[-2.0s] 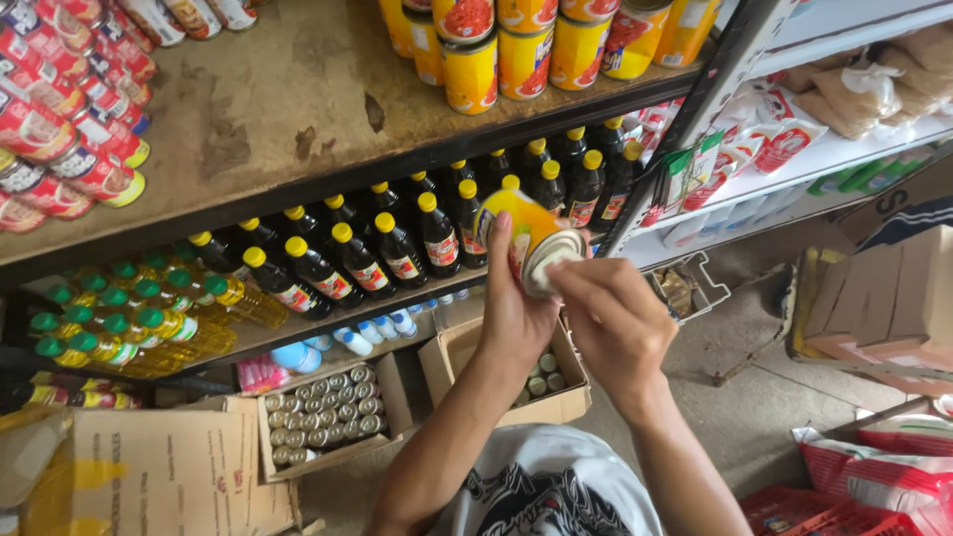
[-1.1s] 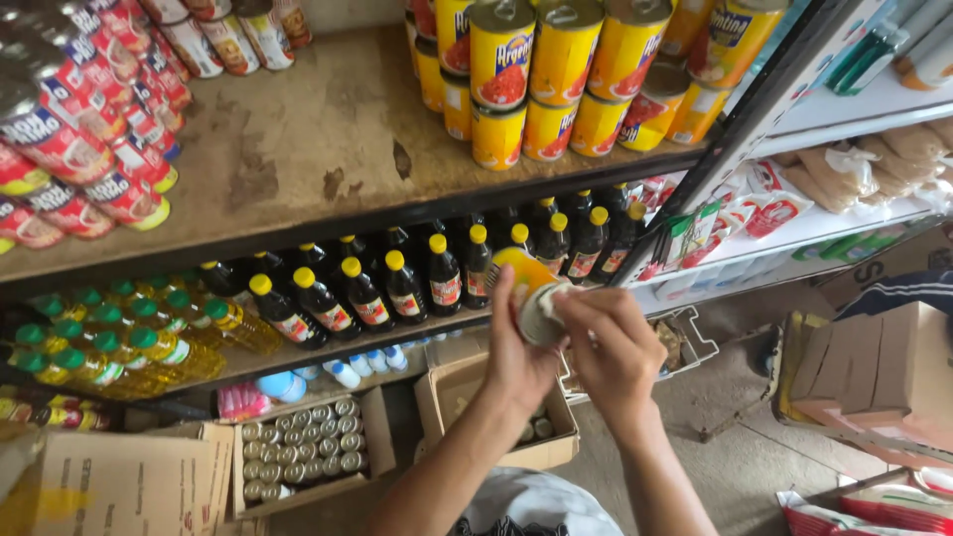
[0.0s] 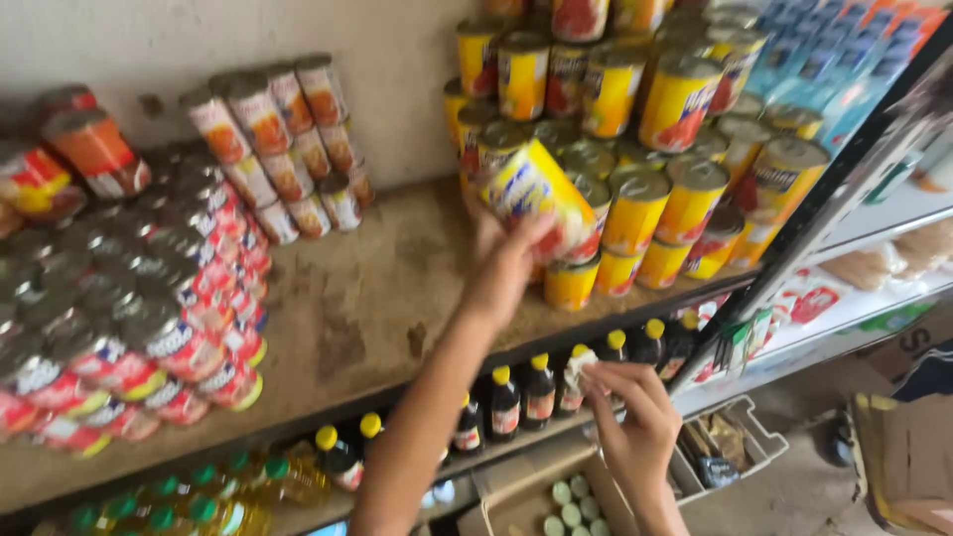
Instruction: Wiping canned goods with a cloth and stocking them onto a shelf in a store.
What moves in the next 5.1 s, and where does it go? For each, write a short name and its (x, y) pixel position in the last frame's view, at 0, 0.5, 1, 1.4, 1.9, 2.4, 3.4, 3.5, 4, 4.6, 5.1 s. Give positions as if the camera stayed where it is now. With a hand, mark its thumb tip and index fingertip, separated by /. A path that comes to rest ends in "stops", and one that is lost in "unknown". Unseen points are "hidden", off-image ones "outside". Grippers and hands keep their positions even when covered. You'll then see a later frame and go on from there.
yellow Argentina can: (536, 199) (529, 109) (530, 98) (555, 100) (553, 97) (564, 109) hidden hidden hidden hidden hidden
small white cloth: (581, 371) (569, 366) (562, 362) (552, 365) (550, 375) (635, 379) (655, 450) (650, 463) (593, 499) (593, 500) (621, 479)
yellow Argentina can: hidden hidden hidden hidden hidden hidden hidden hidden hidden (533, 468) (569, 468)
left hand: (549, 218)/(525, 191) (552, 130)/(507, 95) (549, 127)/(505, 84) (561, 124)/(530, 94) (552, 120)/(527, 92) (603, 297)/(595, 274) (615, 476)/(611, 453) (595, 485)/(592, 469) (543, 497)/(536, 489) (542, 479)/(536, 460) (575, 478)/(553, 443)
right hand: (587, 380)/(588, 369) (574, 377)/(577, 366) (564, 373)/(567, 362) (558, 374)/(561, 365) (554, 384)/(559, 371) (637, 381)/(642, 366) (650, 454)/(658, 436) (646, 469)/(652, 450) (593, 504)/(598, 493) (592, 505)/(597, 494) (618, 483)/(622, 472)

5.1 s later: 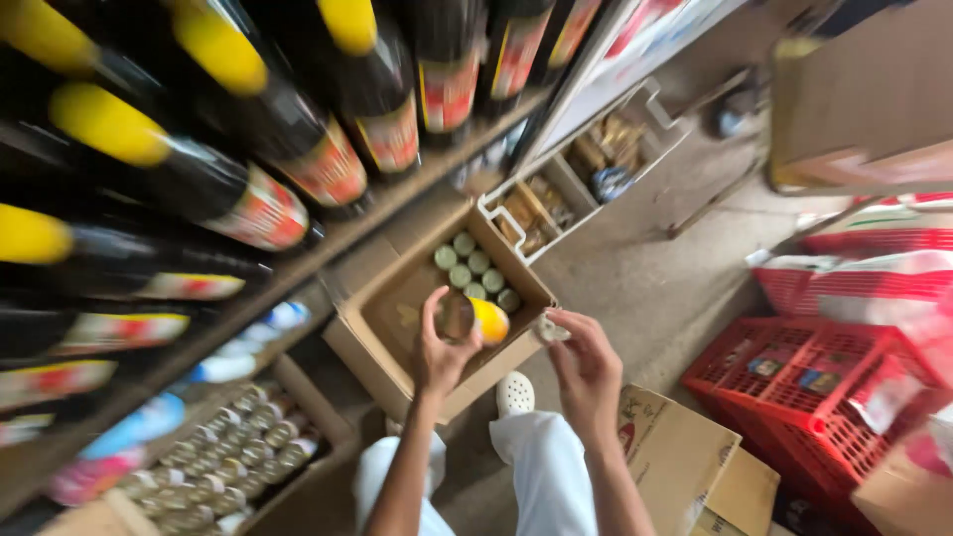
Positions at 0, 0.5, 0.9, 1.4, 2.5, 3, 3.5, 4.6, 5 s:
yellow Argentina can: (472, 319) (909, 381) hidden hidden hidden hidden hidden hidden hidden
left hand: (482, 332)/(443, 289) (827, 260)/(931, 200) unknown

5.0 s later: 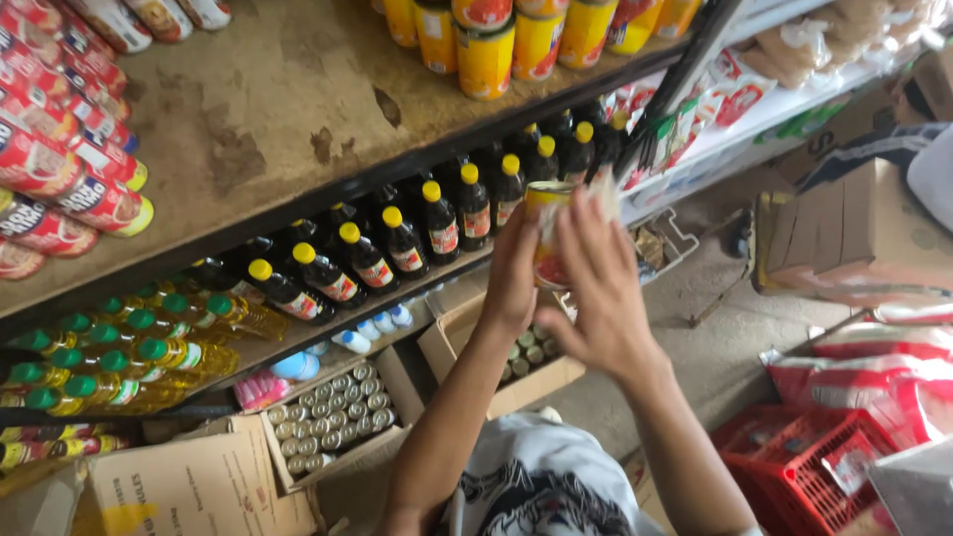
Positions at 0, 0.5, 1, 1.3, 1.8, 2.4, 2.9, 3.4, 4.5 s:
small white cloth: (587, 201) (584, 203) (559, 254) (565, 230) (557, 263) (573, 205) (565, 259) (535, 263) (547, 226)
yellow Argentina can: (554, 234) (556, 236) (543, 221) (547, 230) (549, 233) (551, 241) (542, 238) (523, 233) (530, 251)
left hand: (543, 205)/(563, 193) (544, 218)/(558, 190) (522, 205)/(536, 180) (525, 203)/(560, 192) (543, 216)/(548, 189) (534, 215)/(548, 185) (515, 219)/(544, 201) (497, 215)/(528, 205) (510, 220)/(549, 221)
right hand: (529, 324)/(558, 215) (539, 328)/(572, 212) (515, 367)/(540, 268) (541, 322)/(572, 223) (524, 350)/(550, 264) (546, 310)/(568, 215) (536, 358)/(557, 273) (514, 345)/(518, 277) (523, 339)/(529, 263)

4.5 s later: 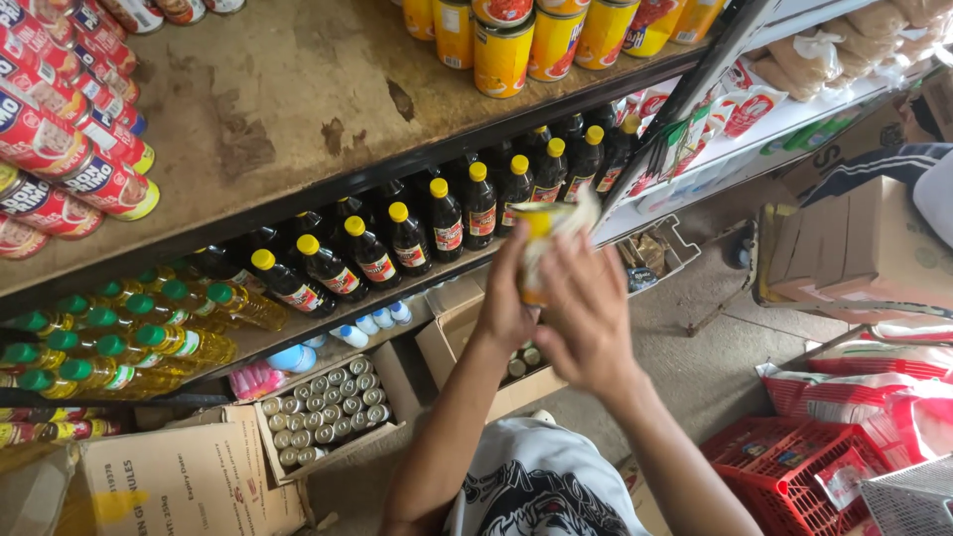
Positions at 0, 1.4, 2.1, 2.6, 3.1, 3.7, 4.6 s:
small white cloth: (563, 228) (521, 257) (525, 245) (543, 273) (567, 245) (604, 226) (573, 257)
yellow Argentina can: (543, 252) (523, 245) (529, 235) (555, 252) (547, 264) (568, 260) (549, 256)
left hand: (526, 219)/(564, 223) (498, 243)/(507, 216) (489, 233)/(545, 220) (524, 242)/(546, 223) (526, 235)/(562, 222) (571, 247)/(580, 228) (537, 236)/(558, 217)
right hand: (533, 339)/(543, 264) (508, 355)/(501, 284) (510, 356)/(504, 280) (528, 378)/(528, 302) (546, 359)/(550, 273) (576, 331)/(609, 237) (561, 367)/(578, 268)

